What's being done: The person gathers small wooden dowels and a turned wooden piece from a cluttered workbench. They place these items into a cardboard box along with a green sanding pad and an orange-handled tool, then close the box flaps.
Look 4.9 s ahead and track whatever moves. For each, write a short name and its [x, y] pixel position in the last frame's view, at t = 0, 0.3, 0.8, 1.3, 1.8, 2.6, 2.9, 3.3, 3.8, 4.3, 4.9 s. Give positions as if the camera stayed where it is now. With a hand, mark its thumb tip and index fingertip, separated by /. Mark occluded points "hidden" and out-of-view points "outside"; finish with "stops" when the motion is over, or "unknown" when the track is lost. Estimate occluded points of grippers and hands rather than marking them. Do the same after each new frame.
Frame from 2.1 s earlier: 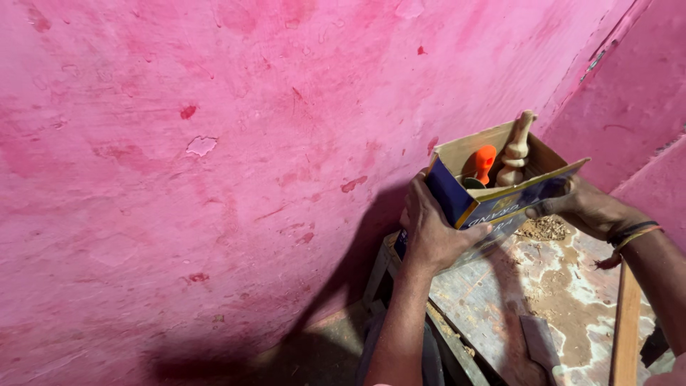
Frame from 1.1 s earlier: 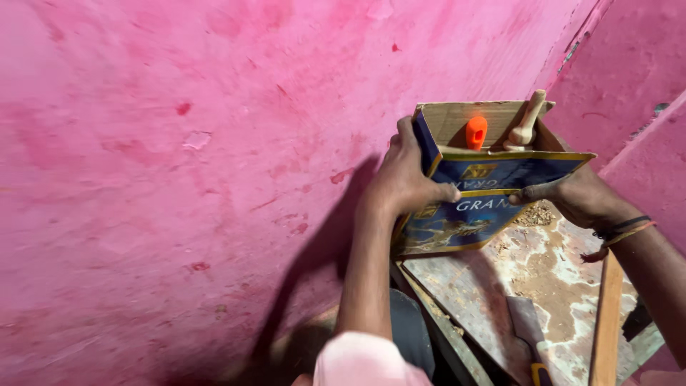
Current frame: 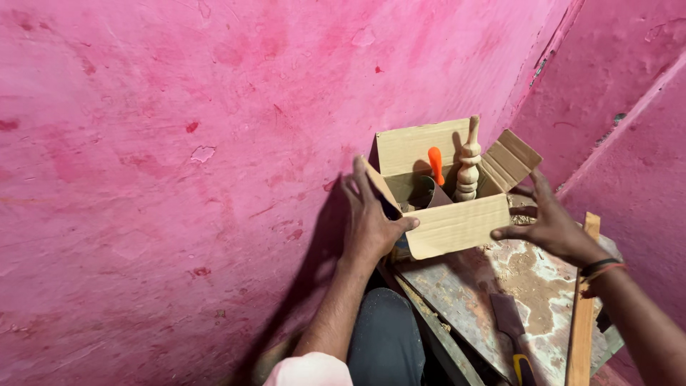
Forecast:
wide chisel with yellow and black handle: [516, 343] [516, 343] [516, 343] [516, 343] [516, 343] [516, 343] [516, 343] [526, 341] [597, 293] [608, 283] [632, 289]
pile of wood shavings: [521, 212] [521, 212] [521, 212] [521, 212] [521, 212] [521, 212] [521, 212] [521, 212] [521, 212] [517, 226] [543, 275]
left hand: [422, 223]/[350, 158] [415, 224]/[397, 163] [422, 230]/[379, 203] [429, 224]/[376, 179] [543, 245]/[520, 192] [564, 238]/[540, 230] [497, 266]/[490, 260] [481, 245]/[468, 231] [513, 240]/[497, 223] [532, 208]/[521, 199] [556, 220]/[547, 208]
right hand: [492, 232]/[535, 164] [495, 226]/[518, 157] [476, 218]/[497, 180] [469, 231]/[481, 184] [544, 207]/[554, 196] [614, 236]/[568, 229] [531, 319]/[537, 329] [515, 347]/[524, 332] [590, 289]/[583, 282] [605, 277]/[594, 280] [634, 279]/[624, 281]

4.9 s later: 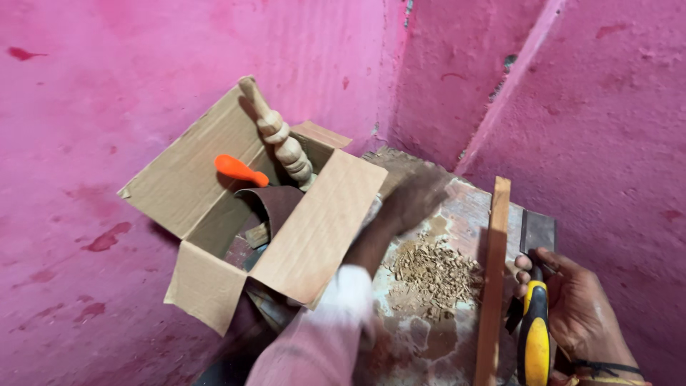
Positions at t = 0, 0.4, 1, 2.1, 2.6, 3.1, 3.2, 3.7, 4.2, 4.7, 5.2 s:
wide chisel with yellow and black handle: [536, 279] [542, 285] [533, 281] [503, 293] [481, 296] [504, 290] [497, 297] [506, 296] [486, 305] [433, 307] [426, 306]
pile of wood shavings: [434, 274] [434, 281] [428, 304] [454, 297] [447, 297] stops
left hand: [447, 192]/[442, 173] [478, 243]/[486, 232] [381, 258]/[349, 232] [467, 336]/[437, 278] [435, 219]/[439, 216] [416, 221]/[446, 229] [408, 221]/[436, 223] [422, 217]/[465, 227] [408, 231]/[435, 245] [439, 239]/[452, 255] [431, 240]/[438, 250]
right hand: [543, 255]/[533, 257] [563, 250]/[545, 255] [554, 245]/[523, 249] [529, 247]/[498, 251] [491, 250]/[476, 258] [497, 244]/[495, 260] [493, 253]/[488, 253] [504, 243]/[499, 259] [478, 256]/[475, 260] [438, 277]/[439, 252] [427, 286]/[435, 252]

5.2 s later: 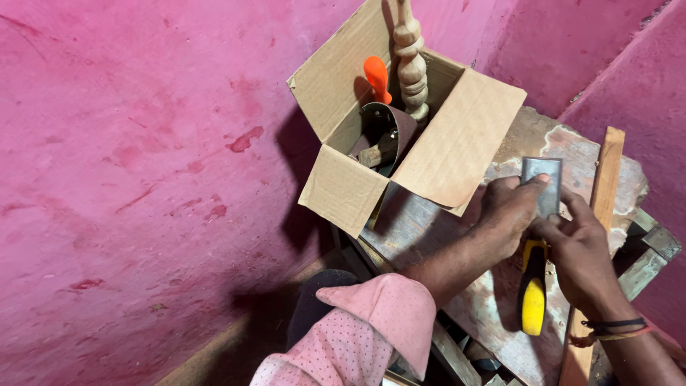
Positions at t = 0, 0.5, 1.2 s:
wide chisel with yellow and black handle: [536, 238] [547, 232] [589, 225]
left hand: [545, 177]/[547, 190] [505, 147]/[539, 150] [495, 137]/[542, 141]
right hand: [536, 221]/[546, 191] [532, 216]/[561, 174] [576, 208]/[602, 169]

